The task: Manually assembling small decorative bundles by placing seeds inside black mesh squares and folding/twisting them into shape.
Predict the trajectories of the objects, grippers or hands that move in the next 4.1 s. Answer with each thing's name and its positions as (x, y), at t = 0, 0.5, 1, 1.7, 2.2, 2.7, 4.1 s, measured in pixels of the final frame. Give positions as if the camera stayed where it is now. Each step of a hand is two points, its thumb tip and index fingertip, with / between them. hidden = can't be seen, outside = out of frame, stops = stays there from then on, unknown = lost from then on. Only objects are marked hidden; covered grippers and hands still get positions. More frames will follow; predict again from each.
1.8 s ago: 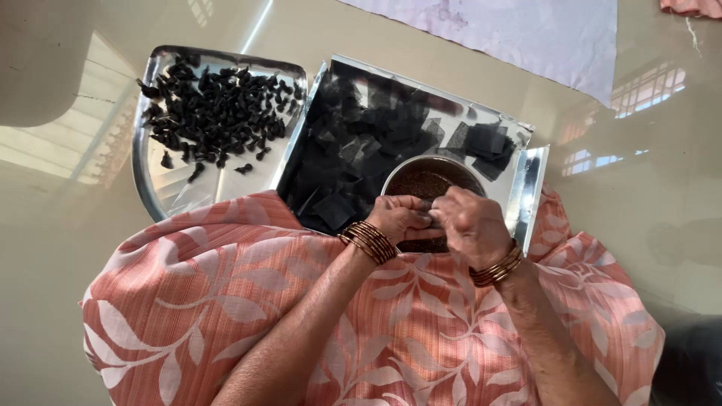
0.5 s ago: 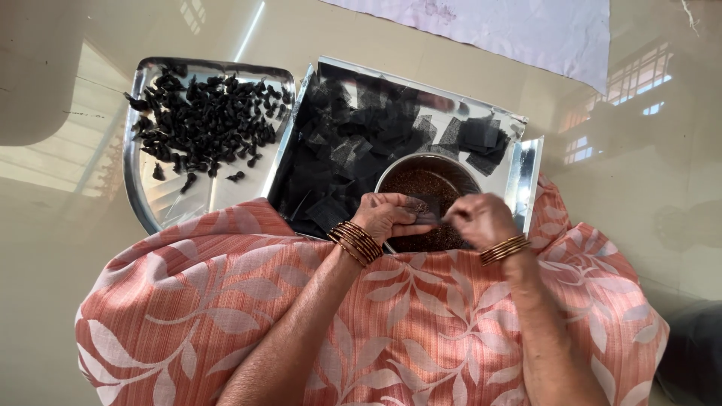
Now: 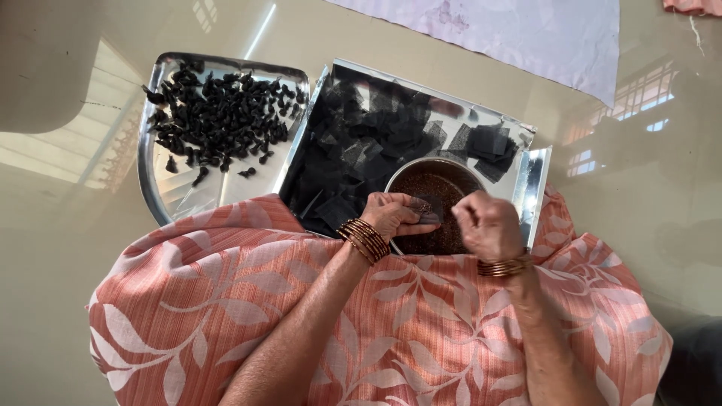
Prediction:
right hand: (456, 203)/(463, 212) (447, 208)/(445, 198) (448, 210)/(448, 208) (447, 211)/(443, 208) (447, 213)/(447, 209) (455, 211)/(454, 208) (456, 209)/(450, 202)

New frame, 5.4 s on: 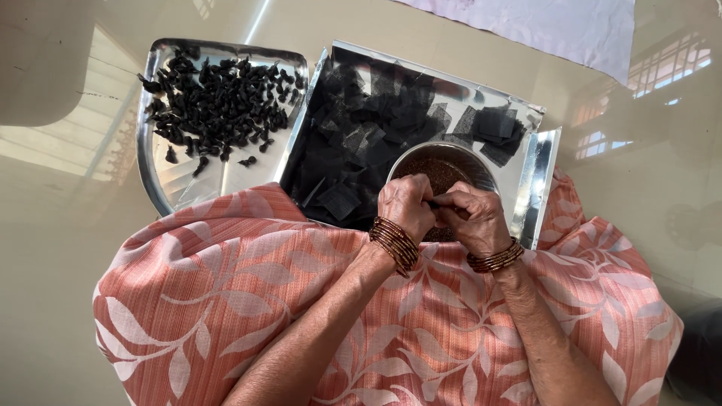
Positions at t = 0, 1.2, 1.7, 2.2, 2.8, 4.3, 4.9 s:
black mesh square: (433, 204) (432, 203) (452, 197) (457, 202) (455, 209) (461, 239) (459, 245)
left hand: (421, 204)/(422, 200) (424, 195)/(418, 186) (442, 196)/(446, 189) (450, 202)/(454, 193) (456, 205)/(462, 196) (452, 237)/(452, 236) (451, 241)/(459, 238)
right hand: (439, 210)/(431, 200) (439, 211)/(437, 204) (457, 199)/(455, 191) (468, 199)/(465, 194) (467, 206)/(463, 201) (484, 261)/(462, 238) (483, 266)/(453, 248)

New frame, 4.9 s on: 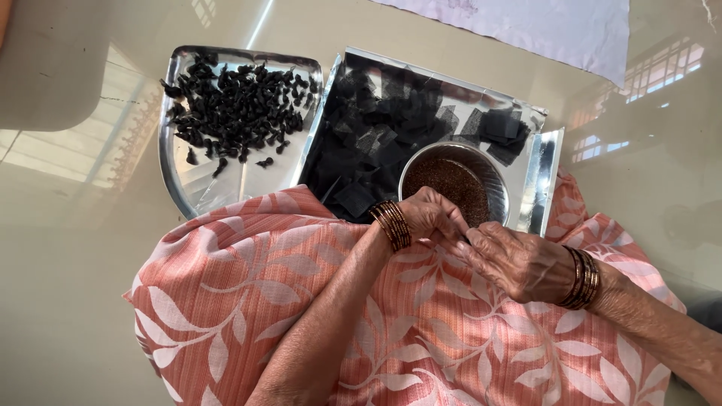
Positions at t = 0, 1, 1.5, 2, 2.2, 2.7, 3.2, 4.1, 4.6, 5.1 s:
black mesh square: (466, 238) (478, 222) (477, 220) (483, 228) (481, 232) (476, 237) (474, 239) (478, 236) (476, 242) (476, 244)
left hand: (458, 235)/(464, 232) (466, 219)/(470, 214) (465, 221)/(467, 217) (470, 233)/(476, 228) (469, 232)/(471, 228) (463, 238)/(469, 234) (461, 239)/(470, 235) (470, 241)/(475, 233) (471, 244)/(472, 240) (478, 237)/(481, 232)
right hand: (489, 256)/(461, 239) (476, 236)/(484, 221) (482, 221)/(489, 224) (486, 226)/(490, 238) (490, 237)/(494, 213) (503, 260)/(474, 237) (497, 257)/(473, 235) (486, 242)/(486, 236) (486, 240)/(485, 232) (504, 217)/(492, 227)

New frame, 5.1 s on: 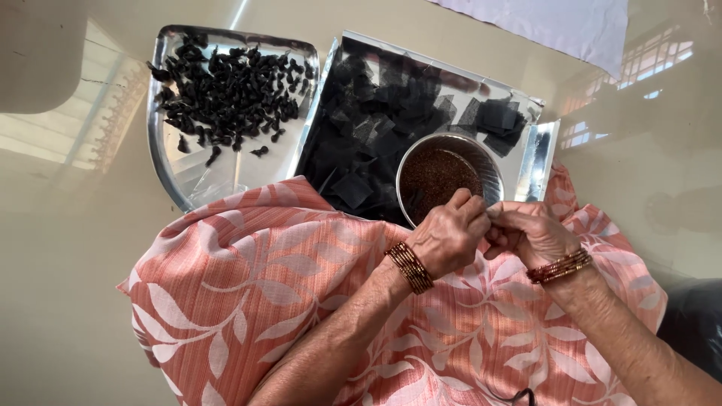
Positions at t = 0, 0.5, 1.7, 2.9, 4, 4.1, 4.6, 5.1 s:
left hand: (474, 230)/(478, 225) (466, 237)/(466, 235) (469, 231)/(471, 230) (470, 234)/(469, 237) (466, 237)/(464, 240) (465, 239)/(463, 241) (460, 250)/(466, 238) (463, 247)/(464, 243)
right hand: (500, 210)/(488, 220) (498, 252)/(481, 229) (488, 240)/(479, 214) (497, 252)/(478, 222) (490, 248)/(473, 227) (490, 250)/(475, 233) (477, 240)/(476, 253) (481, 255)/(483, 252)

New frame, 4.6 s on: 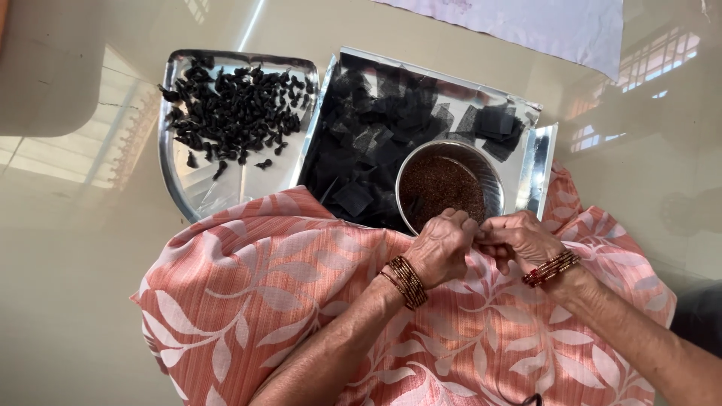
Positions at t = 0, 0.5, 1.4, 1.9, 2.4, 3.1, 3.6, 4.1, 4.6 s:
black mesh square: hidden hidden hidden hidden hidden hidden (421, 152) (452, 182) (458, 174)
left hand: (463, 249)/(468, 237) (465, 246)/(466, 241) (474, 238)/(471, 238) (467, 247)/(465, 242) (259, 98)/(267, 101) (305, 123)/(309, 129) (420, 155)/(420, 148) (439, 176)/(432, 178) (444, 174)/(444, 169)
right hand: (481, 239)/(481, 251) (485, 253)/(486, 250) (478, 240)/(479, 224) (483, 241)/(485, 242) (403, 142)/(405, 156) (381, 171)/(378, 172) (433, 141)/(435, 138) (462, 188)/(458, 177) (465, 180)/(466, 182)

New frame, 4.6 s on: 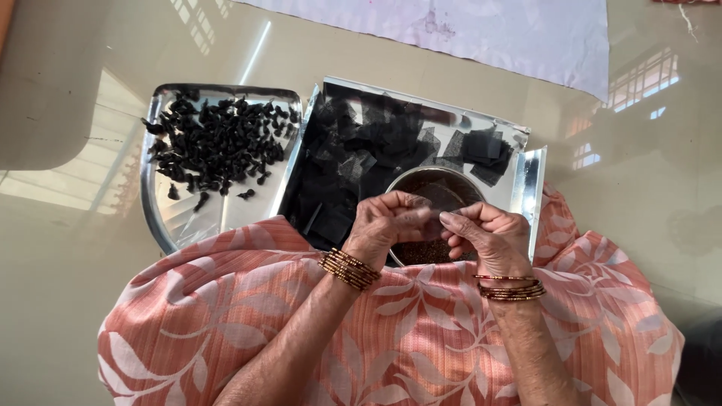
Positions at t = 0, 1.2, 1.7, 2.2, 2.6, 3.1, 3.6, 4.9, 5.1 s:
black mesh square: (439, 210) (422, 211) (423, 219) (426, 216) (419, 214) (421, 226) (427, 226) stops
left hand: (424, 210)/(425, 205) (412, 217)/(412, 214) (422, 225)/(426, 222) (415, 223)/(412, 221) (414, 227)/(416, 222) (419, 231)/(421, 227) (419, 232)/(422, 225) (420, 220)/(423, 223) (422, 220)/(422, 222)
right hand: (447, 216)/(449, 218) (453, 217)/(451, 225) (432, 224)/(431, 214) (443, 230)/(442, 232) (437, 236)/(435, 238) (434, 214)/(439, 213) (440, 220)/(440, 223) stops

